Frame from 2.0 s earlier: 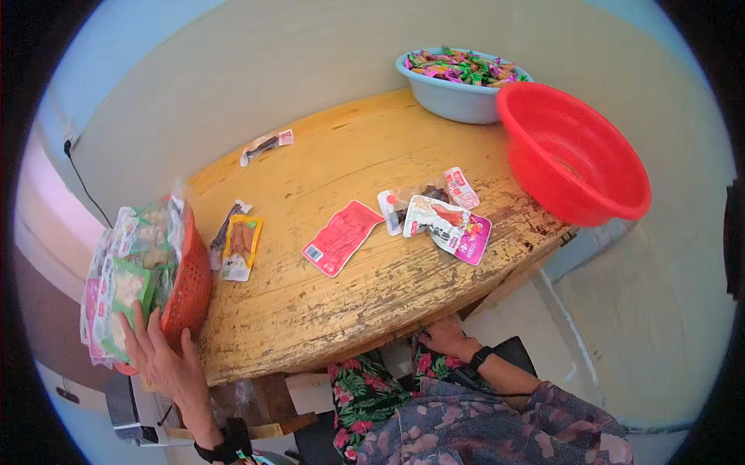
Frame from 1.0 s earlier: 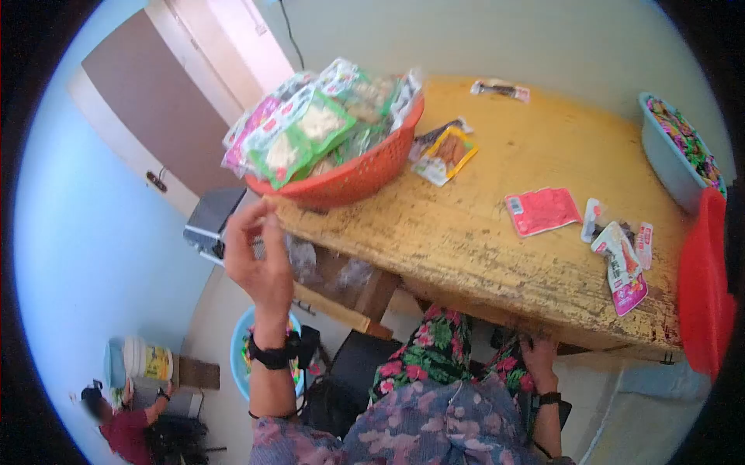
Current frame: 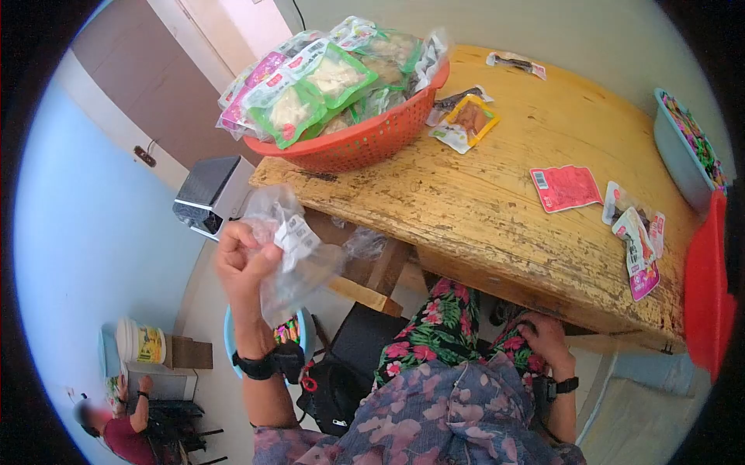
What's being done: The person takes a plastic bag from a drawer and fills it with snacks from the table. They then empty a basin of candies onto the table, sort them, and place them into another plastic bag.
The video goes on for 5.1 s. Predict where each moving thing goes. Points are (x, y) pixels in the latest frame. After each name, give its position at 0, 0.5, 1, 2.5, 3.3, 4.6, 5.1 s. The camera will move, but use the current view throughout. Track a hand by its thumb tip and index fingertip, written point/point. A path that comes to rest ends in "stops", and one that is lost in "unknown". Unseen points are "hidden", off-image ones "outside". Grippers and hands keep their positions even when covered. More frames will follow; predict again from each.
clear plastic bag with white label: (291, 250) (472, 274) (489, 308) (323, 245) hidden (335, 244) (335, 244)
clear zip plastic bag: (364, 243) (364, 243) (364, 243) (282, 226) (351, 211) (397, 130) (514, 187)
left hand: (273, 247)/(250, 246) (475, 276)/(448, 214) (355, 261)/(352, 235) (244, 231)/(242, 227) (327, 282)/(264, 212) (439, 199)/(434, 184) (557, 247)/(540, 227)
right hand: (519, 330)/(521, 324) (523, 312)/(518, 275) (518, 308)/(515, 298) (362, 267)/(351, 254) (394, 238)/(400, 194) (560, 299)/(566, 285) (648, 275)/(669, 265)

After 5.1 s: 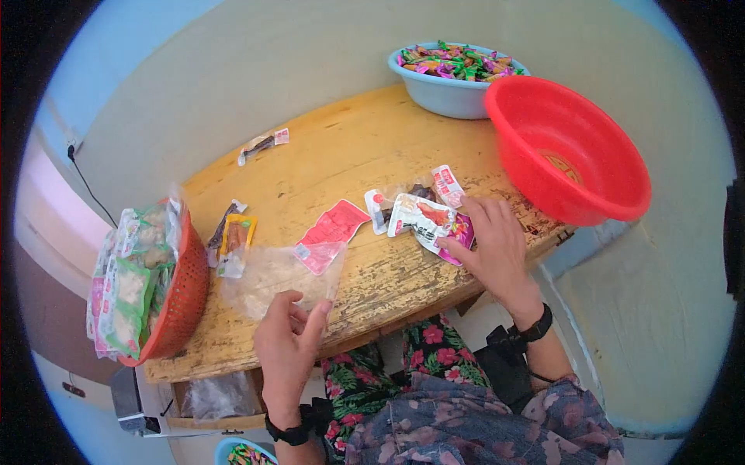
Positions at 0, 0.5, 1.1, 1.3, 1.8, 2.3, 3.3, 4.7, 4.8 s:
clear zip plastic bag: (279, 279) (280, 280) (292, 284) (280, 296) (264, 306) (279, 308) stops
white and magenta snack packet: (431, 226) (432, 242) (350, 292) (322, 296) (277, 319) (259, 335) (259, 330) (265, 330) (266, 330)
yellow snack packet: (236, 243) (236, 243) (236, 243) (236, 243) (236, 243) (236, 243) (236, 243) (292, 240) (318, 229)
clear packet of dark duck leg: (223, 228) (223, 228) (223, 228) (223, 228) (223, 228) (223, 228) (223, 228) (262, 241) (287, 230)
left hand: (326, 306)/(304, 302) (308, 311)/(306, 311) (353, 319)/(349, 309) (347, 316)/(339, 301) (317, 322)/(307, 306) (309, 314)/(307, 311) (320, 313)/(315, 306) (326, 324)/(318, 311) (326, 324)/(319, 310)
right hand: (450, 238)/(467, 208) (443, 245)/(461, 229) (357, 282)/(364, 260) (345, 292)/(339, 268) (322, 311)/(304, 293) (364, 269)/(360, 261) (451, 179)/(451, 170) (279, 217)/(268, 219) (298, 204)/(290, 209)

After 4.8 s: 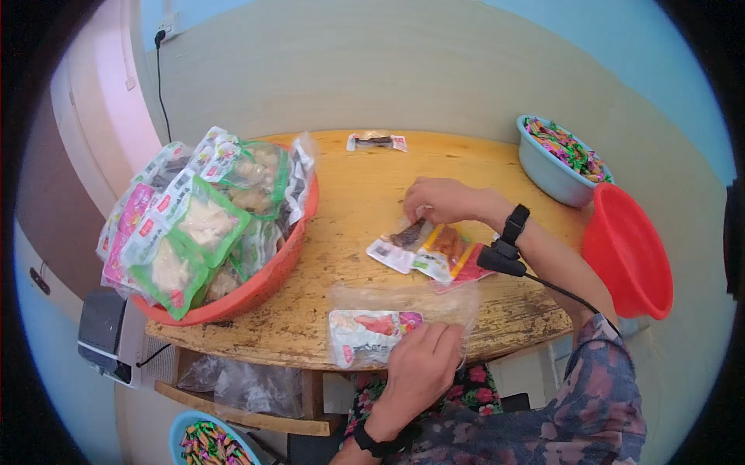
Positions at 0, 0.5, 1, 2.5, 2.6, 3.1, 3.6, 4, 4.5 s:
clear zip plastic bag: (403, 320) (399, 317) (402, 314) (433, 325) (424, 321) (404, 318) (407, 319) stops
white and magenta snack packet: (372, 335) (374, 336) (375, 334) (414, 342) (414, 342) (398, 334) (398, 328) stops
yellow snack packet: (443, 251) (472, 237) stops
clear packet of dark duck leg: (404, 238) (431, 221) stops
clear packet of dark duck leg: (376, 141) (376, 141) (378, 154) (572, 281) stops
left hand: (456, 344)/(459, 330) (454, 350)/(455, 325) (449, 348)/(457, 323) (422, 355)/(418, 340) (364, 347)/(349, 326) (352, 342)/(339, 324) (347, 338)/(337, 321) (348, 339)/(338, 323) (350, 339)/(342, 326)
right hand: (426, 219)/(416, 221) (388, 155)/(377, 140) (393, 154)/(381, 149) (482, 337)/(484, 329) (470, 337)/(473, 328) (426, 329)/(433, 315) (501, 289)/(497, 280) (475, 287)/(474, 259) (488, 280)/(472, 261)

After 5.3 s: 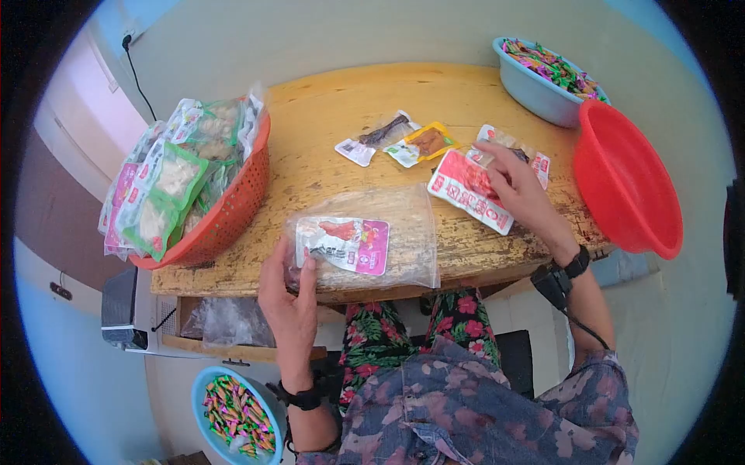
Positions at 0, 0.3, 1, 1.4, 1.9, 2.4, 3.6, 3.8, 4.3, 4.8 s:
clear zip plastic bag: (363, 237) (366, 237) (359, 228) (357, 242) (348, 233) (358, 227) (373, 217) stops
white and magenta snack packet: (342, 244) (342, 244) (347, 242) (365, 244) (536, 186) (550, 155) stops
clear packet of dark duck leg: (480, 158) (480, 158) (480, 158) (480, 158) (480, 158) (520, 173) (461, 305) (474, 316) (511, 236) (495, 222)
left hand: (308, 262)/(285, 240) (309, 263)/(290, 241) (307, 262)/(305, 257) (291, 259)/(293, 258) (286, 253)/(284, 253) (308, 256)/(278, 230) (438, 346)/(430, 314) (448, 346)/(450, 315) (424, 241)/(405, 215) (411, 233)/(398, 238)
right hand: (489, 173)/(477, 149) (484, 184)/(476, 165) (387, 237)/(400, 217) (397, 238)/(408, 237) (578, 189)/(575, 195) (532, 195)/(541, 172) (509, 310)/(510, 276) (514, 314)/(514, 298) (551, 250)/(547, 244) (531, 243)/(528, 238)

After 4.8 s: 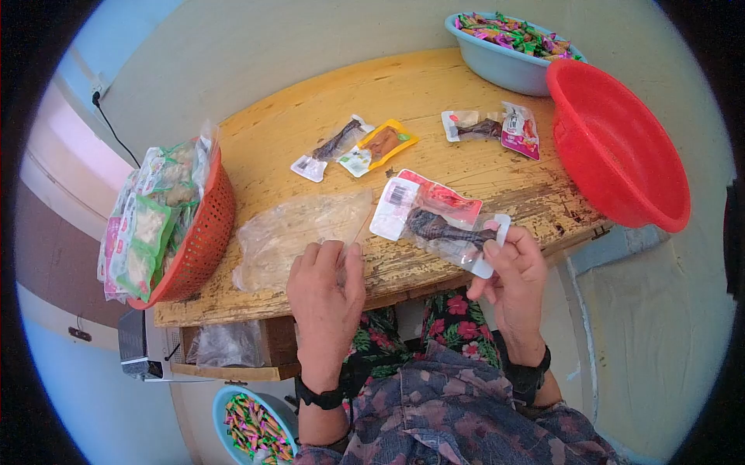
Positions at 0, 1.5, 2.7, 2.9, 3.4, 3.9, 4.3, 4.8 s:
clear zip plastic bag: (303, 238) (330, 266) (305, 237) (305, 237) (305, 237) (305, 237) (305, 237) (301, 232)
clear packet of dark duck leg: (477, 127) (477, 127) (477, 127) (477, 127) (461, 133) (386, 258) (372, 303) (456, 232)
clear packet of dark duck leg: (440, 226) (315, 275) (261, 261) stops
left hand: (352, 250)/(343, 256) (273, 262)/(247, 227) (267, 235)/(251, 204) (262, 283)/(250, 257) (253, 323)/(241, 305) (360, 324)/(313, 274) (348, 325)/(314, 275) (359, 267)/(330, 244)
right hand: (492, 242)/(490, 235) (370, 278)/(374, 255) (434, 160)/(431, 155) (476, 124)/(458, 105) (477, 138)/(466, 116) (401, 253)/(396, 187) (426, 263)/(419, 249) (521, 223)/(518, 220)

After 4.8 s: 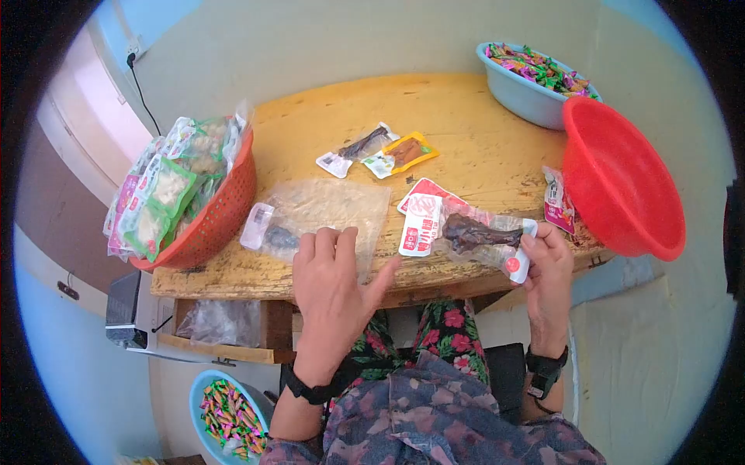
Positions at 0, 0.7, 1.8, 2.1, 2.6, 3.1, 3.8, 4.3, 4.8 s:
clear zip plastic bag: (320, 221) (332, 216) (363, 224) (367, 227) (367, 227) (367, 227) (367, 227) (363, 225) (380, 234)
clear packet of dark duck leg: (468, 236) (412, 229) (350, 203) (356, 205) (356, 205) (356, 205) (356, 205) (356, 205) (363, 216)
clear packet of dark duck leg: (356, 149) (356, 149) (356, 149) (356, 149) (360, 143) (376, 163) (514, 252) (471, 246) (370, 248)
clear packet of dark duck leg: (277, 235) (277, 235) (277, 235) (277, 235) (277, 235) (277, 235) (277, 235) (277, 235) (312, 248)
left hand: (376, 255)/(354, 229) (373, 250)/(374, 242) (356, 256)/(345, 230) (334, 177)/(322, 163) (343, 162)/(333, 145) (325, 155)/(335, 156) (394, 262)/(379, 241) (419, 254)/(412, 255) (442, 271)/(439, 267)
right hand: (527, 235)/(524, 232) (461, 228)/(461, 224) (403, 225)/(406, 211) (438, 263)/(433, 251) (448, 295)/(443, 279) (493, 270)/(505, 243) (559, 276)/(555, 261) (520, 259)/(512, 258) (431, 242)/(422, 240)

